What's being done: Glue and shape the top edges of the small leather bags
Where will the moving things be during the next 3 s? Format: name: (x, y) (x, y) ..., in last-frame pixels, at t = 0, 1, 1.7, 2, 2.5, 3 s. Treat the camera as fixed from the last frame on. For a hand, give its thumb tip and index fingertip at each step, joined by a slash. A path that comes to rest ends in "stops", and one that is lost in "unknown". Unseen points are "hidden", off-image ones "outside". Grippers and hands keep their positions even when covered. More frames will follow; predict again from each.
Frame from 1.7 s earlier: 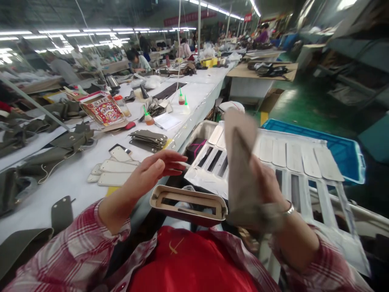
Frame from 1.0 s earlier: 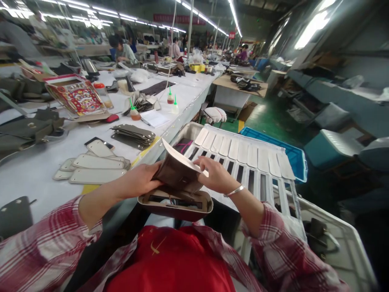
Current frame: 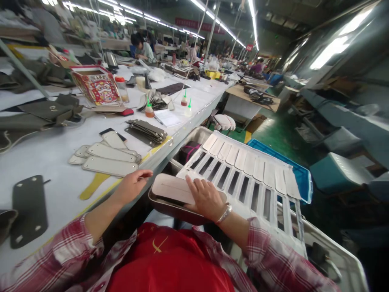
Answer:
bag lining insert with cream base: (181, 191) (176, 201) (173, 199) (184, 198) stops
left hand: (149, 179)/(153, 174) (152, 193)/(152, 192) (158, 185)/(158, 181) (185, 216)/(182, 206) (185, 218)/(204, 207) (182, 217)/(200, 205)
right hand: (185, 207)/(187, 176) (183, 215)/(180, 189) (179, 212)/(177, 189) (195, 200)/(192, 181) (219, 222)/(212, 209) (214, 217)/(210, 207)

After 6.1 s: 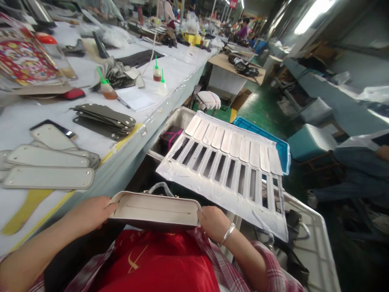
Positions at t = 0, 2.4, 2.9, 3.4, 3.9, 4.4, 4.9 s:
right hand: (201, 220)/(200, 220) (197, 217)/(197, 221) (197, 213)/(198, 224) (200, 215)/(200, 225) (200, 217)/(200, 225) (199, 210)/(200, 225) (199, 216)/(200, 226)

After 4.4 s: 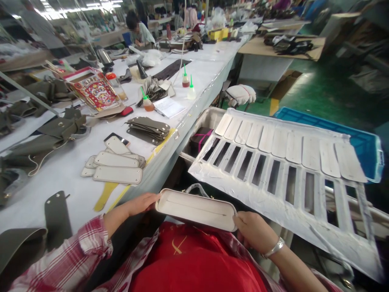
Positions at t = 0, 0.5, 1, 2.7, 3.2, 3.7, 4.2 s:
olive leather bag shell with handle: (196, 213) (196, 214) (195, 214) (189, 212) (188, 211) (186, 211) (194, 212)
bag lining insert with cream base: (196, 210) (196, 210) (195, 211) (189, 210) (188, 209) (186, 209) (194, 210)
left hand: (159, 195)/(153, 209) (161, 201)/(155, 209) (156, 194)/(151, 209) (217, 238)/(227, 223) (217, 241)/(227, 224) (218, 243)/(228, 224) (157, 193)/(153, 198)
right hand: (235, 215)/(238, 231) (236, 221)/(238, 232) (234, 216)/(236, 229) (234, 217)/(235, 230) (230, 218)/(237, 227) (230, 220)/(236, 229) (225, 216)/(233, 227)

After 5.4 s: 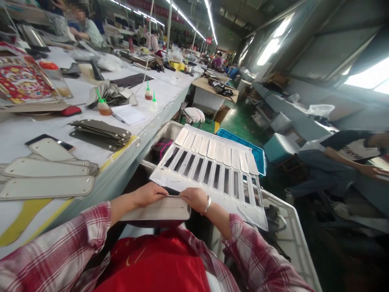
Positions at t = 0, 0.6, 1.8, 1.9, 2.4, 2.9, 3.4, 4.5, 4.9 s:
olive leather bag shell with handle: (157, 217) (157, 219) (157, 211) (156, 210) (155, 211) (153, 210) (152, 206) stops
bag lining insert with cream base: (157, 210) (157, 214) (160, 213) (159, 212) (156, 213) (154, 213) (152, 209) (149, 210) (148, 210)
left hand: (166, 197)/(170, 200) (164, 203)/(171, 202) (161, 203)/(173, 197) (161, 203)/(173, 198) (150, 202)/(160, 197) (147, 202)/(158, 197) (133, 199)/(144, 193) (128, 199)/(138, 197) (125, 199)/(136, 198)
right hand: (181, 197)/(181, 199) (183, 203)/(183, 205) (172, 199)/(170, 199) (171, 199)/(170, 199) (164, 199)/(162, 198) (158, 200)/(161, 197) (152, 199)/(157, 195) (141, 198)/(146, 195) (134, 199)/(139, 195)

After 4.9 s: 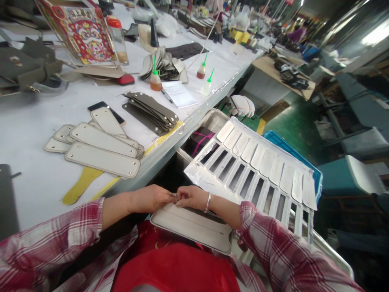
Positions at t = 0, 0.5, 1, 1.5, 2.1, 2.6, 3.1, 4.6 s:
olive leather bag shell with handle: (192, 223) (191, 221) (196, 220) (197, 224) (197, 222) (196, 222) (195, 220) (193, 213)
bag lining insert with cream base: (191, 228) (190, 227) (195, 226) (195, 230) (195, 228) (194, 228) (193, 226) (192, 219)
left hand: (167, 203)/(178, 205) (163, 203)/(168, 203) (170, 205)/(173, 204) (212, 251)/(214, 245) (211, 249)/(213, 251) (212, 247)/(208, 249) (210, 246)/(208, 247) (212, 234)/(207, 238)
right hand: (176, 207)/(181, 202) (167, 203)/(173, 197) (209, 220)/(213, 213) (237, 264)/(234, 258) (231, 258)/(227, 261) (231, 257)/(229, 260) (230, 256)/(228, 260) (216, 236)/(210, 244)

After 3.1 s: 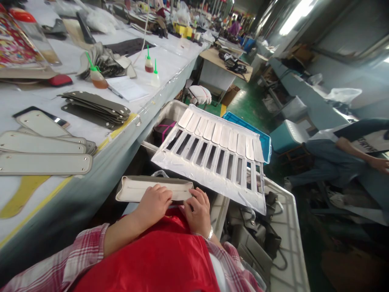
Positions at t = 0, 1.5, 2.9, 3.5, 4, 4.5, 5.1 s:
olive leather bag shell with handle: (155, 186) (153, 182) (154, 180) (154, 179) (154, 178) (151, 178) (149, 176)
bag lining insert with cream base: (154, 191) (153, 187) (154, 183) (154, 182) (154, 181) (151, 180) (149, 178)
left hand: (170, 201)/(169, 202) (171, 192)/(167, 196) (151, 188)/(150, 191) (128, 189)/(125, 191) (121, 190)/(117, 192) (118, 188)/(113, 193) (116, 186)/(112, 191)
right hand: (187, 203)/(186, 206) (176, 193)/(173, 202) (160, 188)/(157, 199) (153, 187)/(150, 198) (148, 187)/(146, 197) (143, 184)/(142, 196) (132, 184)/(129, 195)

